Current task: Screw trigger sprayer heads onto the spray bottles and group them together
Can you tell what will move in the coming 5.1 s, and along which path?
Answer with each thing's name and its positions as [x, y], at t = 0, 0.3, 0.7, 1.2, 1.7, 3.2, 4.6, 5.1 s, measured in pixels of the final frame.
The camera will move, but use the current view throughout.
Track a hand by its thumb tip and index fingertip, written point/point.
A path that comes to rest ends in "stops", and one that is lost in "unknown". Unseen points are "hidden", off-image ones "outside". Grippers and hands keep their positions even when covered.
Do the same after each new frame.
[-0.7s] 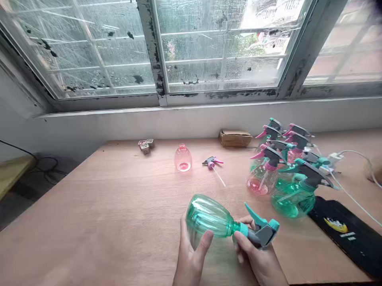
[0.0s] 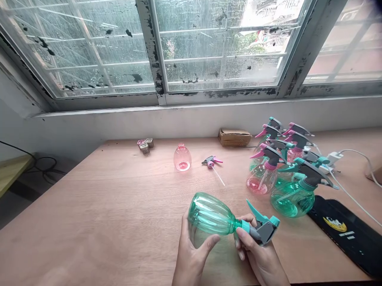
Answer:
left hand: [217, 230]/[199, 207] [191, 216]/[196, 214] [202, 218]/[199, 203] [199, 219]/[196, 206] [206, 223]/[199, 205] [205, 220]/[198, 207] [200, 217]/[193, 208] [208, 225]/[200, 206]
right hand: [237, 227]/[239, 224] [233, 233]/[235, 227] [237, 225]/[239, 223] [234, 229]/[236, 225] [237, 224]/[239, 223] [235, 230]/[238, 224] [231, 232]/[233, 224] [237, 227]/[239, 223]

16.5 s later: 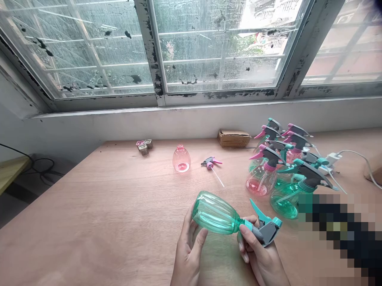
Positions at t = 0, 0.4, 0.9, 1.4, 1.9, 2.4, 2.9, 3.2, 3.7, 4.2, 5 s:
green spray bottle with teal and grey trigger head: [225, 218] [225, 218] [220, 222] [223, 216] [223, 219] [222, 218] [213, 220] [206, 227] [206, 227] [208, 228] [255, 205]
left hand: [205, 225]/[197, 202] [206, 227]/[194, 210] [192, 219]/[194, 208] [203, 225]/[195, 204] [200, 226]/[193, 210] [202, 225]/[193, 207] [189, 224]/[184, 206] [196, 222]/[181, 212] [197, 222]/[183, 212] [199, 224]/[185, 216] [198, 225]/[193, 210]
right hand: [241, 224]/[242, 227] [240, 224]/[242, 227] [236, 228]/[240, 228] [239, 223]/[244, 230] [241, 224]/[243, 237] [240, 224]/[242, 239] [225, 236]/[222, 225] [218, 249]/[216, 237] [220, 242]/[218, 243] [224, 238]/[225, 252] [256, 191]/[262, 186]

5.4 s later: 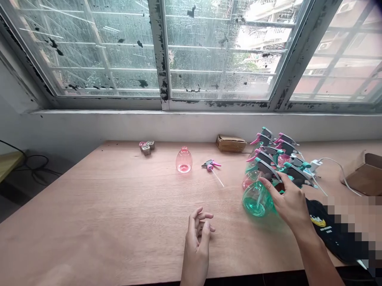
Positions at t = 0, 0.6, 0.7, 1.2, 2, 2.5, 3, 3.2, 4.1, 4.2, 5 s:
green spray bottle with teal and grey trigger head: [258, 192] [254, 176] [252, 173] stops
clear pink bottle: [184, 160] [184, 160] [184, 160] [184, 160] [184, 159] [193, 201] [197, 215] [198, 215] [210, 216] stops
pink and grey trigger sprayer head with tube: [210, 165] [210, 165] [210, 165] [210, 165] [211, 191] [266, 205] [288, 212] [301, 216] [247, 223] [246, 225] [252, 229]
left hand: [206, 219]/[203, 209] [208, 219]/[207, 210] [208, 220]/[207, 210] [210, 219]/[207, 209] [188, 162]/[181, 154] [196, 206]/[188, 189] [187, 227]/[194, 206] [188, 227]/[198, 206] [209, 227]/[209, 209] [201, 222]/[205, 208] [203, 221]/[192, 207]
right hand: [261, 177]/[267, 173] [259, 166]/[267, 161] [257, 163]/[265, 157] [223, 168]/[226, 161] [208, 197]/[209, 192] [273, 210]/[256, 211] unknown

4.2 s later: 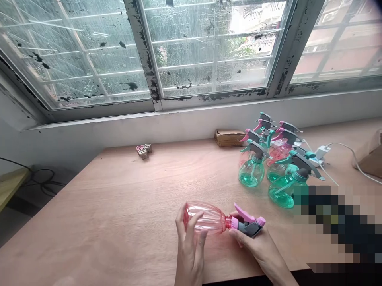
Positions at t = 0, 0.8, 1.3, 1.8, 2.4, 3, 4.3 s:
pink and grey trigger sprayer head with tube: [248, 225] [252, 230] [256, 227] [255, 228] [254, 227] [252, 229] [256, 228]
left hand: [199, 227]/[202, 212] [199, 226]/[190, 211] [199, 223]/[193, 205] [195, 226]/[191, 208] [203, 227]/[191, 210] [205, 227]/[191, 210] [211, 232]/[193, 206]
right hand: [228, 229]/[228, 213] [228, 230]/[231, 223] [231, 224]/[233, 215] [229, 227]/[230, 220] [229, 227]/[230, 221] [228, 231]/[229, 226] [231, 226]/[232, 220]

